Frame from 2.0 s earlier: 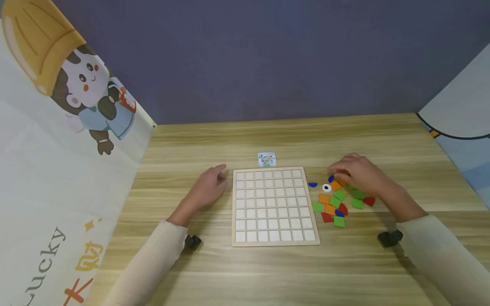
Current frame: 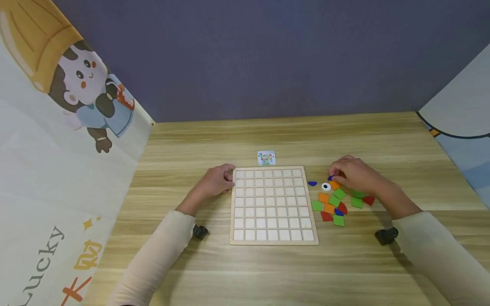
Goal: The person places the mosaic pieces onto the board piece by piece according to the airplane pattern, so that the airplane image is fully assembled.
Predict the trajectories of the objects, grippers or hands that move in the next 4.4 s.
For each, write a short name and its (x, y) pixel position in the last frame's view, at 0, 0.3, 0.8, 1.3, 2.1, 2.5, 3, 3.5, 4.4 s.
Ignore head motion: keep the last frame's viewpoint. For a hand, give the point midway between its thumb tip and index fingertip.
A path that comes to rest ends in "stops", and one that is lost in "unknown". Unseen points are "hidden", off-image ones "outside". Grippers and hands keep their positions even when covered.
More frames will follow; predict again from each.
blue semicircle piece: (330, 178) (330, 174) (329, 174) (321, 177) (308, 187) (303, 192) (300, 195) (299, 202) (301, 204)
right hand: (337, 180) (336, 177) (334, 176) (326, 179) (312, 189) (308, 194) (305, 197) (304, 206) (307, 205)

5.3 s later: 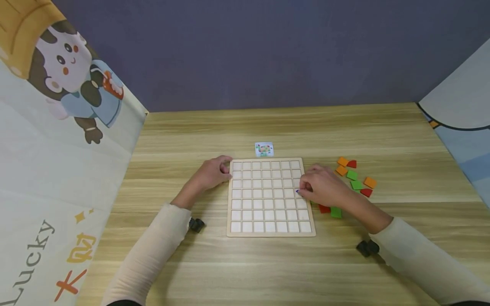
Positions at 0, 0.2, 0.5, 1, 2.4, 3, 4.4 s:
right hand: (305, 194) (305, 194) (304, 192) (309, 178) (333, 160) (351, 158) (359, 161)

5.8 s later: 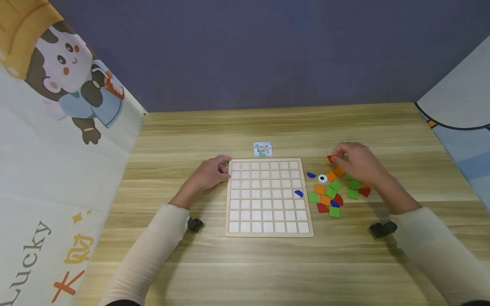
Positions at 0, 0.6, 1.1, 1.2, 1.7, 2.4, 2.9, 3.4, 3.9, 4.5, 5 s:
red quarter-circle piece: (331, 159) (322, 158) (313, 162) (311, 163) (302, 167) (290, 177) (287, 182) stops
right hand: (336, 159) (325, 157) (315, 160) (313, 161) (304, 164) (292, 177) (288, 183) (287, 185) (287, 184) (301, 171) (331, 151)

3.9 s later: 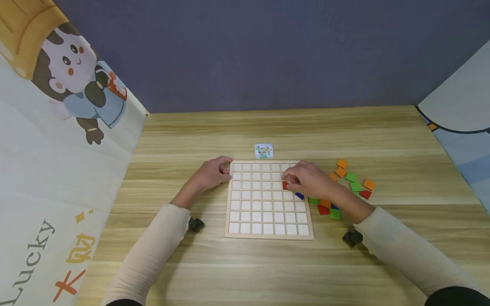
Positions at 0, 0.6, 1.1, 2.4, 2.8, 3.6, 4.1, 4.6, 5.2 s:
orange square piece: (342, 163) (342, 163) hidden (342, 163) (342, 163) (343, 170) (332, 171) (310, 180) (292, 191)
right hand: (287, 186) (302, 172) (332, 153) (346, 163) (348, 163) (349, 170) (337, 169) (316, 179) (296, 190)

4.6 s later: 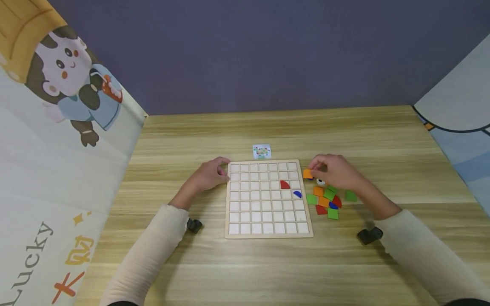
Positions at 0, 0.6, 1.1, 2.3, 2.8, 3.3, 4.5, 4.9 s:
orange square piece: (308, 173) (290, 185) (285, 191) stops
right hand: (313, 172) (295, 184) (290, 190) (294, 186) (306, 176) (325, 169) (351, 168) (352, 170)

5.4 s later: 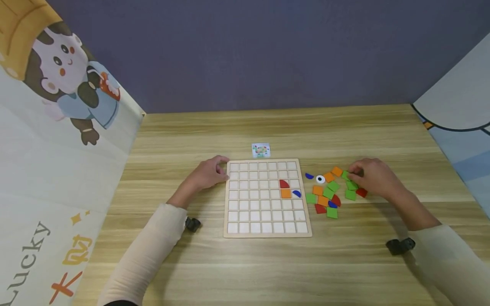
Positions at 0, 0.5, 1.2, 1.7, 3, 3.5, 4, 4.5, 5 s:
green square piece: (346, 175) (347, 174) (347, 172) (334, 175) (297, 191) (289, 199) (287, 204) stops
right hand: (352, 175) (351, 177) (350, 169) (337, 171) (300, 189) (292, 198) (292, 205) (292, 206) (301, 186)

